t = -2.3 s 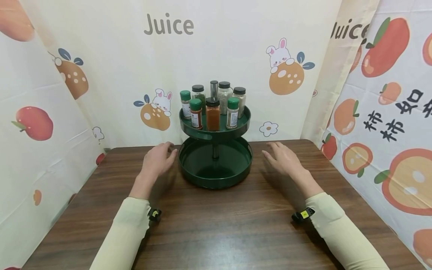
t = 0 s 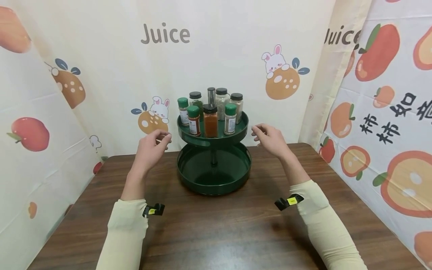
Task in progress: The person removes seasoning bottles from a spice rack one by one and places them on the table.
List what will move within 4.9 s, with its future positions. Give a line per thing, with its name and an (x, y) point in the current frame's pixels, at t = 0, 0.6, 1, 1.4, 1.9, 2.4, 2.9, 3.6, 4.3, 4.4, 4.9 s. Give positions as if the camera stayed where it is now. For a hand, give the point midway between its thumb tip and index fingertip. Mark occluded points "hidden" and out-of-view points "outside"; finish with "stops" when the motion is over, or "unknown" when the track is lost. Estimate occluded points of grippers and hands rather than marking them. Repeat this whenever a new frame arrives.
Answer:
small green-capped bottle of red spice: (194, 121) (194, 121) (194, 121) (194, 121) (194, 121) (194, 121) (195, 121) (195, 121) (191, 111) (190, 111) (192, 121)
left hand: (170, 136) (171, 136) (176, 136) (178, 132) (180, 119) (190, 113) (195, 111) (197, 114) (192, 103) (192, 103) (194, 114)
right hand: (252, 128) (244, 125) stops

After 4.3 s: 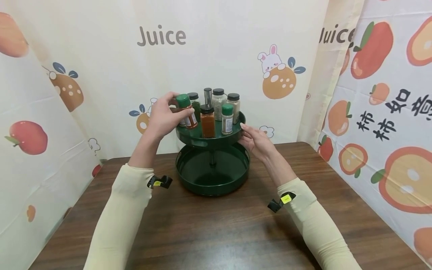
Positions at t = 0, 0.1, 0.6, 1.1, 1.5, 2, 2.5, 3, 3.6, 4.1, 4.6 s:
small green-capped bottle of red spice: (187, 112) (186, 111) (188, 121) (209, 147) (231, 167) (243, 178) (249, 184) stops
left hand: (188, 104) (188, 104) (189, 114) (212, 142) (236, 163) (247, 178) (254, 182) (255, 183) (255, 186) (254, 178) (247, 171)

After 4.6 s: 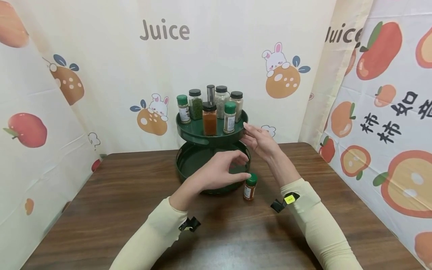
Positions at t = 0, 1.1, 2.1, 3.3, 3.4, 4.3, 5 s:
black-capped square jar of orange spice: (210, 119) (210, 119) (210, 120) (210, 119) (209, 119) (209, 115) (218, 110)
left hand: (249, 170) (212, 126) (210, 110) (213, 114) (213, 115) (213, 111) (224, 105)

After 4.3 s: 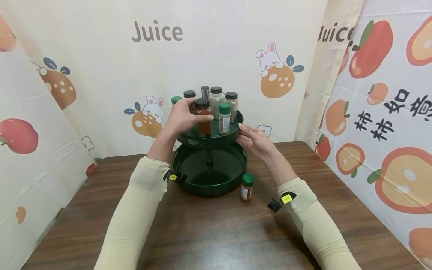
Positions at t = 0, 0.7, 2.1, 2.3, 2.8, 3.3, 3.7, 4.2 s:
black-capped square jar of orange spice: (204, 116) (212, 111) (229, 179) (231, 184) (234, 193) stops
left hand: (207, 112) (218, 106) (235, 176) (237, 182) (240, 190) stops

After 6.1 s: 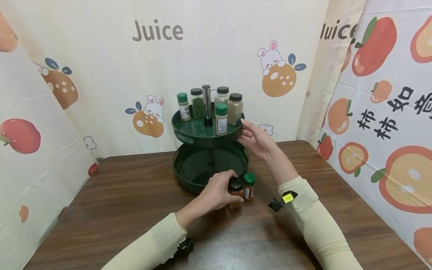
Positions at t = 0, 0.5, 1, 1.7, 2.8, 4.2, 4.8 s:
left hand: (240, 193) (241, 193) (241, 191) (233, 172) (217, 127) (220, 114) (221, 115)

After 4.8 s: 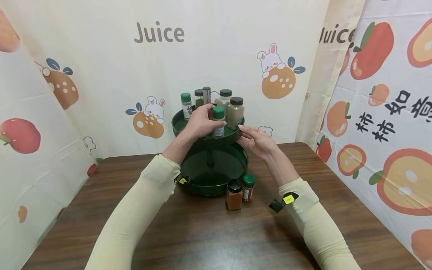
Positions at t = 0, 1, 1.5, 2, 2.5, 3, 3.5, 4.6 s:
small green-capped bottle of pale seasoning: (219, 121) (217, 124) (213, 155) (215, 177) (215, 188) (217, 194) (219, 197) (219, 197)
left hand: (222, 117) (221, 117) (219, 152) (221, 176) (220, 187) (222, 194) (224, 197) (223, 199)

